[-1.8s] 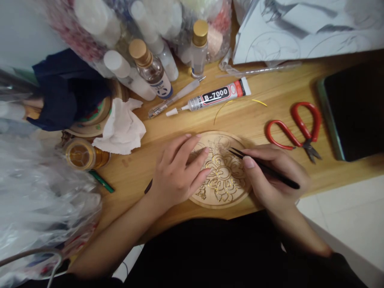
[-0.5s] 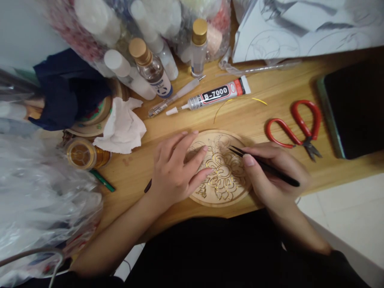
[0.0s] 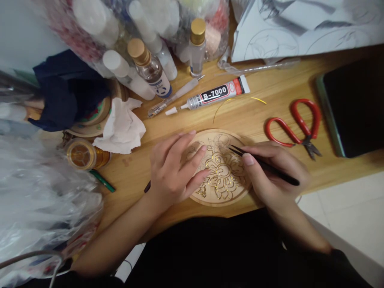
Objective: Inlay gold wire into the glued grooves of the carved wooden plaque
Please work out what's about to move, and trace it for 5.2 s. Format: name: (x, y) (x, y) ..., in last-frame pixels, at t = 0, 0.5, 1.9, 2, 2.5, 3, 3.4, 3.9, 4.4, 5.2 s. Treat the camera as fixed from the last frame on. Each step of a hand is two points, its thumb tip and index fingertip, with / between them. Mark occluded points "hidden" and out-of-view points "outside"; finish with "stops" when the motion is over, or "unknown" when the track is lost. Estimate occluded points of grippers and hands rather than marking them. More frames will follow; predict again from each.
black tweezers: (264, 165) (264, 164) (264, 164) (264, 165) (265, 164) (264, 165) (265, 164) (264, 165) (261, 166) (240, 168)
left hand: (208, 171)/(206, 149) (209, 172)/(205, 147) (211, 172)/(207, 149) (210, 172)/(207, 147) (219, 182)/(212, 155) (215, 181)/(212, 152) (218, 180)/(214, 154) (217, 179)/(213, 152) (217, 180)/(212, 153) (216, 184)/(206, 149)
right hand: (241, 159)/(244, 151) (241, 159)/(243, 151) (241, 158)/(244, 151) (241, 158)/(244, 151) (242, 158)/(245, 152) (241, 157)/(244, 151) (242, 158)/(244, 152) (239, 159)/(242, 152) (237, 160)/(240, 153) (221, 163)/(215, 159)

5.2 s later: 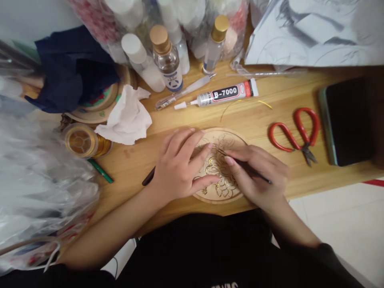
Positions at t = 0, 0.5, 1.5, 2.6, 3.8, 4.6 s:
left hand: (221, 181)/(212, 146) (221, 181)/(213, 148) (219, 175)/(213, 149) (218, 174)/(213, 149) stops
right hand: (226, 161)/(223, 156) (226, 162)/(224, 157) (225, 163)/(224, 158) (225, 161)/(224, 157) (226, 161)/(224, 156) (232, 156)/(232, 153)

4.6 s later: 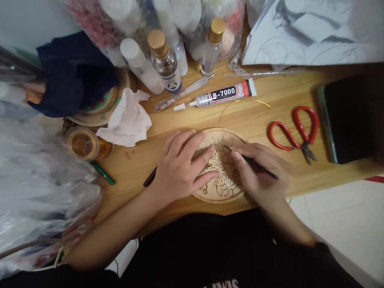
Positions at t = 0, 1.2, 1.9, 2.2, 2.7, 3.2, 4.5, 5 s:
black tweezers: (251, 162) (241, 153) (233, 152) (232, 153) (231, 153) (234, 151) (236, 152) (245, 147)
left hand: (217, 172)/(213, 150) (223, 184)/(216, 152) (221, 180)/(213, 154) stops
right hand: (232, 156)/(231, 153) (221, 156)/(215, 152) (216, 157)/(209, 153) (216, 158)/(209, 152) (216, 156)/(210, 155) (217, 156)/(212, 154) (219, 157)/(213, 153) (223, 151)/(218, 147)

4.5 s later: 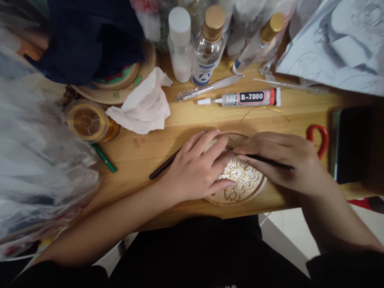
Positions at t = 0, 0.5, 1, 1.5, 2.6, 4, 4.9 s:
black tweezers: (262, 159) (274, 155) (263, 154) (267, 152) (290, 140) outside hidden
left hand: (236, 182)/(230, 153) (236, 182)/(231, 153) (235, 181)/(231, 154) (235, 181)/(232, 153) (232, 182)/(233, 154) (340, 223)/(294, 203) unknown
right hand: (240, 160)/(236, 156) (244, 156)/(244, 151) (241, 158)/(237, 155) (242, 154)/(238, 154) (259, 142)/(260, 143) (369, 207)/(356, 199) unknown

